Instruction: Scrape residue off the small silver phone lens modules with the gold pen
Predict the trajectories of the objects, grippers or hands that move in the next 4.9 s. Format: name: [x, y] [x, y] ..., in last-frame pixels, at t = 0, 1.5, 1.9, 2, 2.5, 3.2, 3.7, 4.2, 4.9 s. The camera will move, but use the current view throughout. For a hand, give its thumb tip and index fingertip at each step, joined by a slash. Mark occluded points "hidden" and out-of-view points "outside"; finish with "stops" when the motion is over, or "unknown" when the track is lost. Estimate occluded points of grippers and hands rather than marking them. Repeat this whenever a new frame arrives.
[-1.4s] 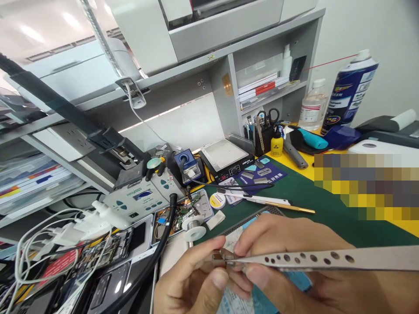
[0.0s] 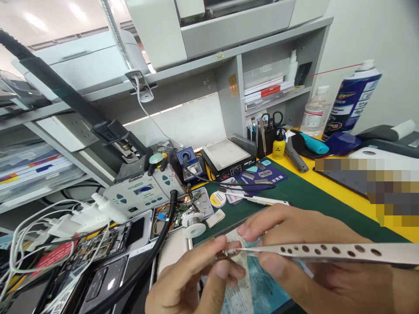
small silver lens module: hidden hidden hidden hidden [198, 228] [198, 226] [208, 233] [213, 237] [191, 224]
perforated metal tweezers: [331, 252] [294, 228] [299, 226] [303, 192] [257, 166] [236, 181] hidden hidden [231, 189]
right hand: [259, 255]/[250, 264] [247, 238]/[234, 241] [251, 238]/[237, 245] [258, 200]/[253, 214] [254, 187]/[251, 177] [246, 177]/[243, 168] [215, 240]/[211, 228] [219, 240]/[214, 229] [245, 209]/[239, 200]

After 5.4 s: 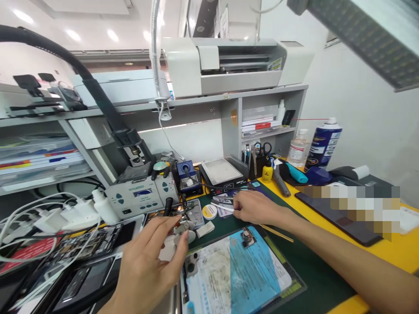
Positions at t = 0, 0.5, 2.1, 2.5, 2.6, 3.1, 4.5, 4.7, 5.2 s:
small silver lens module: [183, 227] [184, 234] [189, 235] [189, 233] [190, 234] [188, 236] [186, 235] [188, 238] [184, 235]
white toothbrush: [233, 210] [228, 207] [230, 225] [237, 217] [234, 224] [233, 227] [230, 226] [231, 227] [226, 221]
left hand: [183, 232]/[183, 219] [185, 239]/[186, 224] [188, 238]/[189, 227] [189, 238]/[189, 226] [189, 238]/[190, 227] [190, 238]/[190, 227] [187, 237]/[190, 225] [188, 241]/[194, 228] [184, 237]/[188, 225]
right hand: [234, 213]/[233, 206] [223, 210]/[223, 211] [217, 226]/[213, 230] [220, 221]/[236, 235] [219, 224]/[231, 239] [220, 228]/[218, 234] [220, 229]/[213, 229] [218, 230]/[214, 235] [219, 223]/[211, 223]

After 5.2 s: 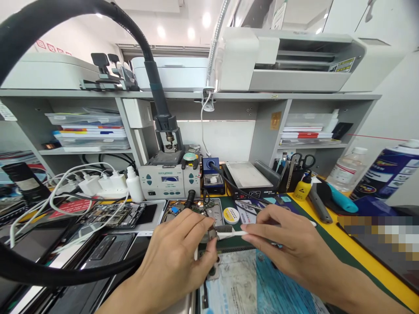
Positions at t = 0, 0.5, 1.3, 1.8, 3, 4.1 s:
small silver lens module: [212, 235] [216, 245] [214, 234] [214, 231] [207, 222] [207, 218]
white toothbrush: [258, 233] [263, 243] [262, 232] [262, 234] [262, 238] [272, 254]
left hand: [211, 236]/[219, 225] [215, 245]/[225, 233] [214, 240]/[218, 227] [213, 236]/[219, 225] [206, 228]/[209, 214] [205, 227]/[208, 213]
right hand: [252, 232]/[242, 230] [253, 242]/[247, 245] [252, 231]/[243, 234] [250, 232]/[246, 245] [250, 230]/[243, 240] [247, 236]/[250, 251]

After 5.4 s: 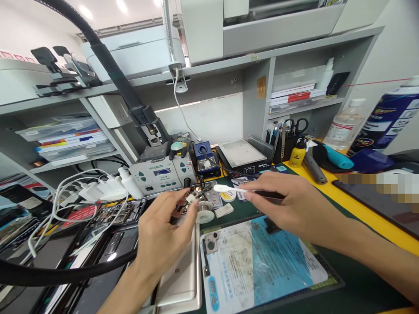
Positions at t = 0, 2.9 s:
small silver lens module: [192, 198] [234, 232]
white toothbrush: [255, 192] [253, 205]
left hand: [195, 204]/[192, 192] [234, 243]/[231, 224]
right hand: [249, 195]/[238, 194] [263, 194]/[253, 194]

